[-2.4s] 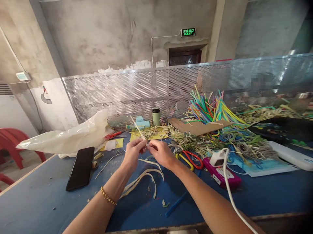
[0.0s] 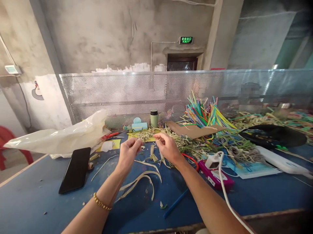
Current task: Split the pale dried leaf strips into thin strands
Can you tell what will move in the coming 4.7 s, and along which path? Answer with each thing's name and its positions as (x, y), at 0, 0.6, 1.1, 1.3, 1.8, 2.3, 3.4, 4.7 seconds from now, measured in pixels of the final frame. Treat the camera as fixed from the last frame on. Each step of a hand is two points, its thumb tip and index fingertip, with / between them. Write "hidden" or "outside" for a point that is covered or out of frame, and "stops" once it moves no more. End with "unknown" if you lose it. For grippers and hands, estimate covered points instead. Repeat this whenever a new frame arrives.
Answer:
pale dried leaf strip: (147, 140) (148, 146) (149, 146) (148, 147) (152, 137) (148, 146) (146, 145) (149, 144)
left hand: (144, 140)/(143, 148) (150, 148)/(151, 151) (148, 149)/(149, 152) (146, 150)/(148, 153) (141, 147)/(141, 150) (145, 149)/(147, 153) (143, 150)/(145, 152) (148, 146)/(147, 151)
right hand: (157, 141)/(153, 139) (150, 145)/(150, 147) (150, 146)/(150, 148) (150, 148)/(150, 150) (161, 134)/(160, 135) (151, 149)/(148, 150) (150, 147)/(146, 148) (149, 139)/(152, 146)

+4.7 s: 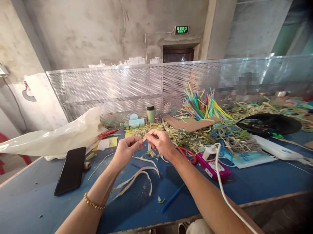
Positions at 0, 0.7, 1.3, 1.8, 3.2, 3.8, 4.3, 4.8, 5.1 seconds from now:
pale dried leaf strip: (144, 139) (154, 141) (154, 131) (153, 128) (119, 117) (123, 118) (111, 128) (136, 132) (136, 136)
bunch of pale split leaf strands: (137, 174) (137, 174) (137, 174) (137, 174) (137, 174) (136, 175) (163, 125) (141, 135) (144, 135)
left hand: (144, 141)/(144, 146) (150, 151)/(148, 155) (147, 147)/(145, 152) (146, 143)/(144, 149) (118, 128)/(117, 130) (121, 129)/(120, 133) (120, 132)/(119, 135) (142, 140)/(140, 146) (140, 141)/(138, 144)
right hand: (145, 135)/(147, 141) (159, 127)/(163, 132) (143, 136)/(150, 144) (144, 138)/(148, 145) (148, 162)/(157, 163) (145, 175)/(152, 178) (156, 135)/(160, 135) (139, 141)/(143, 144) (143, 136)/(147, 140)

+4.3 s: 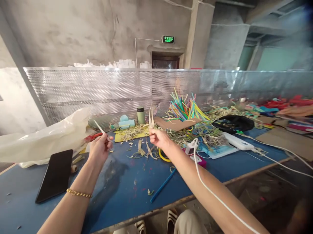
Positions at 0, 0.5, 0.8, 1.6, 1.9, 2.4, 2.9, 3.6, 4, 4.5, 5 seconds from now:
pale dried leaf strip: (101, 129) (126, 132) (126, 136) hidden hidden hidden hidden hidden hidden hidden hidden
bunch of pale split leaf strands: (152, 125) (132, 135) (135, 135) (130, 136) (132, 136) (132, 139) (139, 140) (143, 136) (145, 131) (131, 134) (115, 148)
left hand: (111, 133)/(109, 136) (132, 140)/(130, 145) (131, 140)/(129, 144) (133, 142)/(132, 145) (138, 146)/(138, 145) (136, 151)/(138, 146) (135, 153)/(138, 152) (138, 147)/(139, 151) (146, 149)/(145, 146) (117, 133)/(129, 133) (123, 131)/(124, 137)
right hand: (146, 134)/(149, 135) (130, 141)/(134, 143) (133, 136)/(137, 139) (126, 144)/(131, 147) (127, 144)/(133, 147) (127, 146)/(133, 150) (136, 133)/(142, 139) (147, 125)/(151, 130) (153, 121)/(157, 126) (135, 131)/(134, 136) (134, 140)/(128, 138)

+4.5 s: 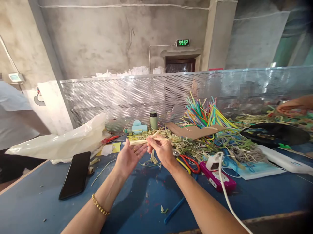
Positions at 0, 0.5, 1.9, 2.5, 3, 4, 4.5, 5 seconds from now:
bunch of pale split leaf strands: (144, 142) (127, 154) (145, 167) (142, 168) (133, 169) (135, 171) (127, 178) (127, 180)
left hand: (130, 139)/(142, 139) (135, 138)/(136, 143) (146, 155)/(153, 153) (149, 151)/(151, 160) (150, 153)/(149, 156) (148, 148)/(150, 159) (146, 149)/(148, 160) (148, 145)/(150, 153)
right hand: (148, 139)/(147, 144) (147, 148)/(141, 144) (147, 145)/(149, 149) (145, 144)/(147, 149) (146, 145)/(151, 152) (146, 144)/(147, 148) (145, 145)/(145, 149) (146, 142)/(146, 145)

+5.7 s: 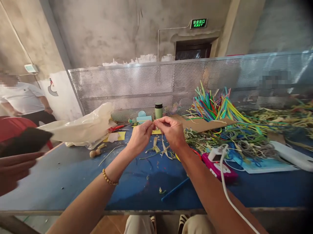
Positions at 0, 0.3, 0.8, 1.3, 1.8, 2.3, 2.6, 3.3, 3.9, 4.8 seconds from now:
bunch of pale split leaf strands: (153, 125) (149, 126) (123, 158) (138, 151) (135, 154) (143, 152) (144, 153) (142, 145) (144, 139) (146, 156)
left hand: (154, 125)/(153, 133) (148, 126)/(147, 134) (135, 137)/(132, 144) (151, 137)/(150, 143) (148, 141)/(147, 148) (152, 146)/(152, 153) (153, 148)/(152, 155) (141, 124)/(141, 127) (136, 116)/(140, 119) (52, 172)/(57, 169)
right hand: (154, 121)/(154, 124) (152, 119)/(153, 124) (151, 154)/(151, 155) (152, 145)/(152, 147) (157, 143)/(157, 145) (159, 139)/(158, 141) (158, 140)/(157, 142) (151, 138)/(146, 139) (144, 140)/(144, 147) (116, 164)/(111, 164)

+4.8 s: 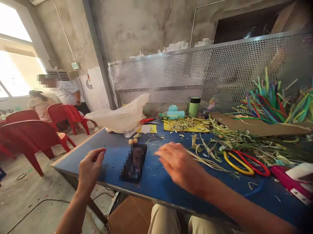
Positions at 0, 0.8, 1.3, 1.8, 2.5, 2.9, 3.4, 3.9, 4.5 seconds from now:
bunch of pale split leaf strands: (210, 162) (210, 162) (210, 162) (210, 162) (210, 162) (210, 162) (210, 162) (202, 159) (204, 155)
left hand: (105, 154)/(106, 151) (103, 155)/(106, 152) (103, 154)/(106, 153) (103, 155)/(106, 153) (103, 155)/(106, 153) (103, 156)/(106, 154) (119, 172)/(120, 166) (219, 225)/(234, 233) (212, 190)/(223, 194)
right hand: (163, 159)/(157, 158) (151, 167)/(138, 165) (139, 164)/(128, 163) (143, 172)/(131, 171) (145, 164)/(134, 160) (145, 161)/(132, 158) (205, 147)/(202, 150) (205, 164)/(204, 158) (204, 151)/(204, 155)

